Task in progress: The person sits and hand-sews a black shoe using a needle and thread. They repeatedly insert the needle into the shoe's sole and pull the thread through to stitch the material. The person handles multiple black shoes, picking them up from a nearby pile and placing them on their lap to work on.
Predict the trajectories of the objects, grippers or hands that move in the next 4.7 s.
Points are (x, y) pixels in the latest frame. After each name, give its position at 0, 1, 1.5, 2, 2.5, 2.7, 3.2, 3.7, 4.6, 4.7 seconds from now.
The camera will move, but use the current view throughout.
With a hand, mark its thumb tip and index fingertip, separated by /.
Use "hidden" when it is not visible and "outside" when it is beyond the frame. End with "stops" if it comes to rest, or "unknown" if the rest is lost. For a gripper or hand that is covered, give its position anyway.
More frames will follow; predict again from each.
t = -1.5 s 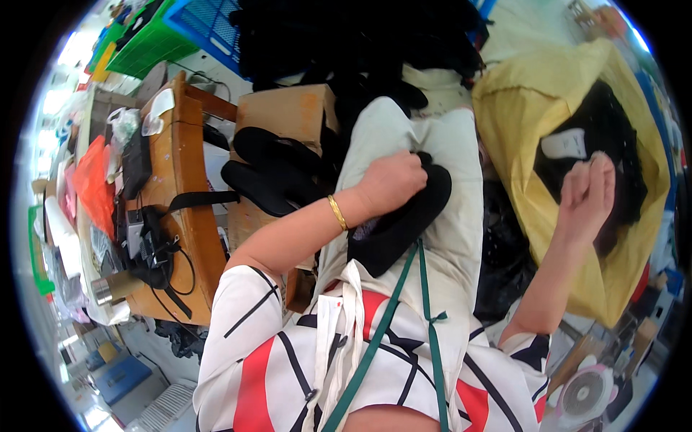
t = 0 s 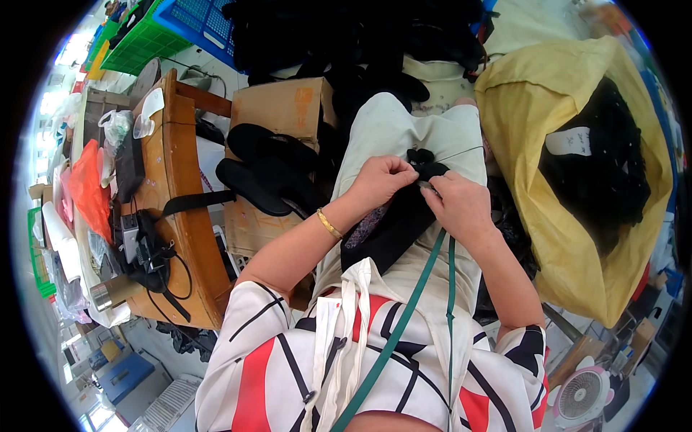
black cloth shoe: (394, 221) (404, 222) (408, 180) (415, 198) hidden hidden hidden hidden hidden hidden
sewing needle with black thread: (437, 178) (576, 179) (470, 177) (465, 182) (554, 191) (496, 183) (437, 189) (445, 204) (420, 236) (419, 238)
black fabric bow: hidden hidden hidden hidden hidden (420, 180) (423, 201) (409, 213) (415, 244) (415, 247)
metal thread snips: (427, 188) (444, 251) stops
left hand: (416, 174)/(413, 178) (409, 211)/(401, 207) (408, 203)/(402, 198) (415, 207)/(421, 201) (420, 177)/(410, 176) (419, 183)/(407, 182) (411, 206)/(414, 205) (404, 221)/(413, 208) (404, 245)/(414, 233) (405, 248)/(414, 237)
right hand: (428, 191)/(440, 193) (575, 187)/(571, 185) (449, 188)/(456, 188) (466, 185)/(457, 198) (559, 190)/(552, 188) (505, 185)/(497, 184) (433, 194)/(430, 196) (450, 209)/(444, 203) (434, 241)/(424, 237) (430, 243)/(421, 240)

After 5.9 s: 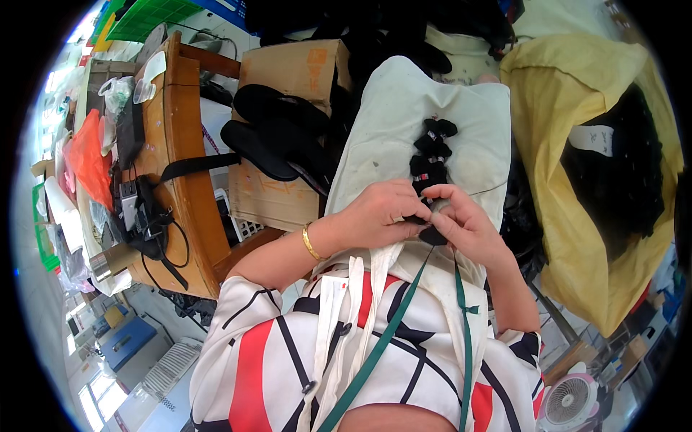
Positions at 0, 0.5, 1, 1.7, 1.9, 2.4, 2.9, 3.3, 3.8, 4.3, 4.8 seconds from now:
sewing needle with black thread: (430, 211) (432, 213) (570, 148) hidden hidden hidden hidden hidden hidden hidden hidden
black fabric bow: (427, 228) (416, 205) (390, 171) (443, 163) (450, 173) (433, 158) (440, 158) (435, 156) (445, 148) (463, 153) (452, 147)
black cloth shoe: hidden hidden hidden (357, 118) (359, 120) (343, 123) (281, 76) stops
black cloth shoe: hidden hidden hidden hidden hidden hidden hidden hidden hidden (381, 92) (390, 81)
black cloth shoe: (261, 151) (261, 151) (261, 151) (261, 151) (261, 151) (261, 151) (261, 151) (277, 153) (267, 143) stops
left hand: (418, 229)/(427, 218) (419, 213)/(420, 203) (403, 177)/(400, 173) (367, 132)/(356, 137) (366, 139)/(355, 146) (353, 106)/(343, 100) (262, 83)/(243, 96) (308, 143)/(290, 127) (297, 97)/(285, 88) (387, 105)/(365, 93) (382, 92)/(374, 78)
right hand: (436, 212)/(431, 191) (422, 223)/(424, 226) (554, 160)/(556, 155) (453, 172)/(454, 168) (457, 180)/(459, 176) (442, 164)/(444, 162) (448, 164)/(450, 162) (446, 160)/(447, 157) (455, 153)/(456, 151) (467, 157)/(470, 154) (458, 152)/(460, 150)

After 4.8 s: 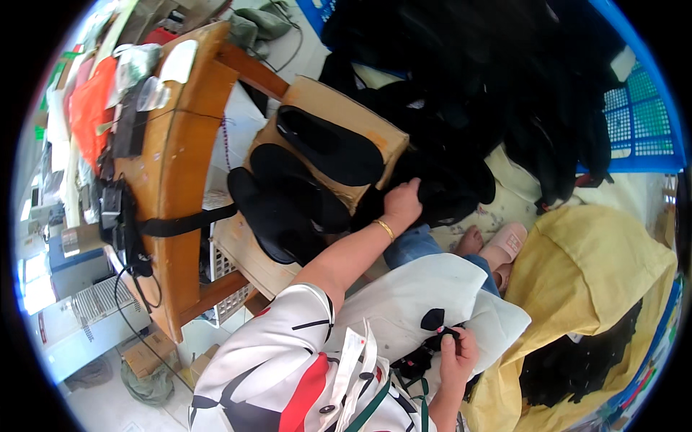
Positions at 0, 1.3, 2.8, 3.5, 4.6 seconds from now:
black fabric bow: (441, 327) (448, 323) (480, 341) (465, 316) (456, 302)
black cloth shoe: (430, 192) (286, 154) (287, 149) stops
black cloth shoe: hidden hidden (393, 204) (400, 200) (327, 119)
left hand: (416, 202)/(416, 181) (315, 191)/(317, 156) (390, 224)/(389, 213) (397, 224)/(398, 222) (350, 108)/(343, 107)
right hand: (443, 336)/(447, 332) (450, 334)/(452, 330) (479, 349)/(484, 342) (466, 327)/(470, 321) (461, 314)/(462, 311)

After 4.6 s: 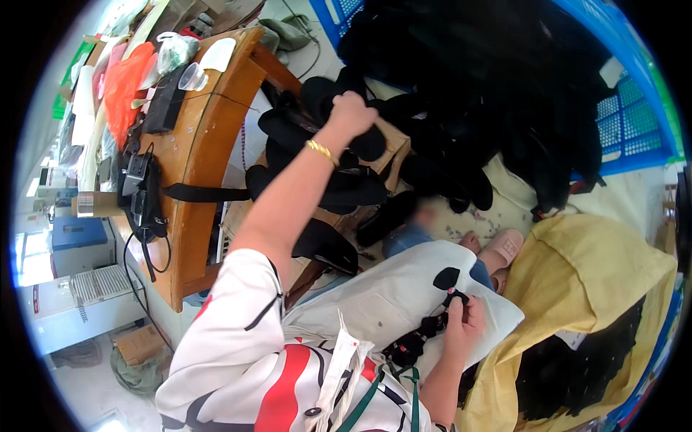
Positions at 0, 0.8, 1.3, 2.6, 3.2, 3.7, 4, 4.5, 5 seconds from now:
black fabric bow: (451, 289) (445, 300) (445, 298) (418, 333) (420, 348) (461, 350) (462, 343) (460, 334) (456, 333)
black cloth shoe: (387, 218) (398, 207) (417, 213) hidden hidden hidden hidden hidden hidden
black cloth shoe: hidden hidden hidden hidden hidden (342, 247) (357, 240) (354, 241) (391, 229)
black cloth shoe: (322, 245) (322, 245) (322, 245) (284, 228) (286, 227) (284, 240) stops
left hand: (364, 111)/(359, 110) (405, 223)/(394, 215) (444, 213)/(438, 202) (294, 205)/(291, 181) (287, 217)/(287, 213) (357, 266)/(362, 262) (369, 257)/(371, 254) (359, 252)/(357, 250) (390, 215)/(390, 222)
right hand: (455, 301)/(456, 298) (447, 308)/(453, 305) (448, 306)/(452, 305) (422, 342)/(420, 339) (424, 358)/(420, 355) (462, 361)/(460, 357) (465, 353)/(462, 352) (463, 342)/(461, 341) (459, 343)/(456, 343)

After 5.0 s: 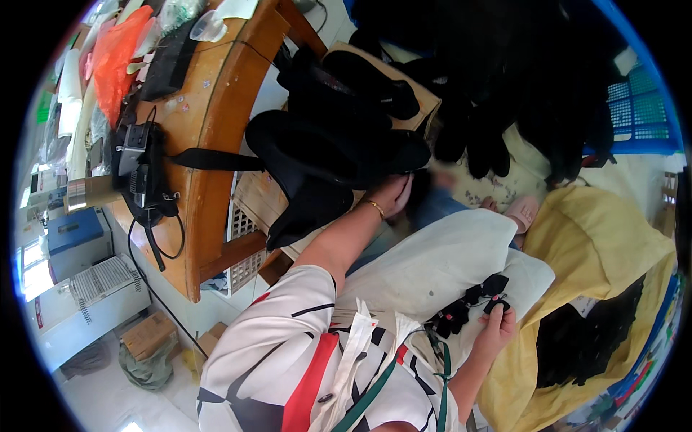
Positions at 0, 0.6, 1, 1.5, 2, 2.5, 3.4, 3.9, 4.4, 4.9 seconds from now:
sewing needle with black thread: hidden hidden hidden (494, 341) (473, 306) (466, 300) (462, 305) stops
black fabric bow: (495, 296) (488, 320) (473, 310) hidden hidden hidden hidden hidden hidden hidden
black cloth shoe: (416, 192) (537, 229) (451, 307) (446, 294) (452, 295) (454, 295) (455, 301) (454, 295) stops
left hand: (414, 178)/(413, 185) (535, 215)/(523, 216) (457, 327)/(452, 310) (455, 286)/(450, 288) (465, 299)/(470, 286) (464, 295)/(466, 291) (463, 306)/(466, 301) (461, 295)/(459, 297) stops
right hand: (498, 306)/(495, 306) (492, 330)/(488, 326) (472, 320)/(469, 314) (490, 351)/(499, 341) (471, 320)/(473, 311) (465, 315)/(466, 308) stops

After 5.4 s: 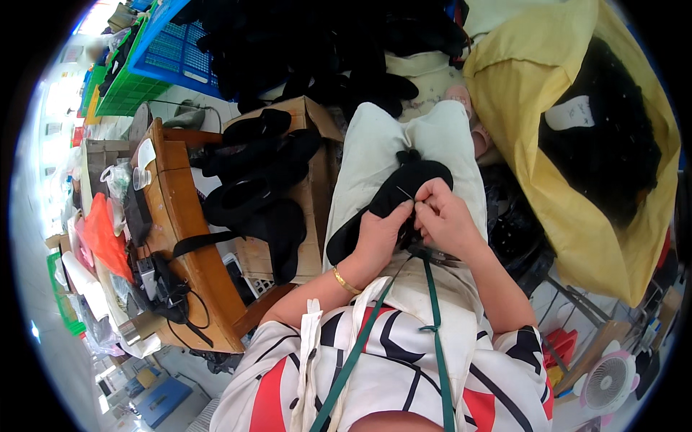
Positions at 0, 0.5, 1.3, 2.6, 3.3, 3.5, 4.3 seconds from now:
sewing needle with black thread: (405, 193) (432, 211) (550, 199) (410, 229) (411, 234) (421, 238) (420, 242)
black fabric bow: hidden hidden (410, 205) (405, 230) (407, 235) (420, 233) (421, 232)
black cloth shoe: (389, 205) (380, 173) (405, 189) stops
left hand: (409, 205)/(415, 199) (408, 227)/(406, 217) (416, 217)/(406, 208) (398, 219)/(407, 224) (401, 227)/(404, 226) (411, 236)/(410, 234) (418, 238)/(416, 237)
right hand: (419, 207)/(421, 204) (438, 204)/(441, 204) (556, 197)/(549, 194) (423, 239)/(417, 232) (423, 241)/(416, 237) (423, 243)/(418, 243) (422, 244)/(416, 219)

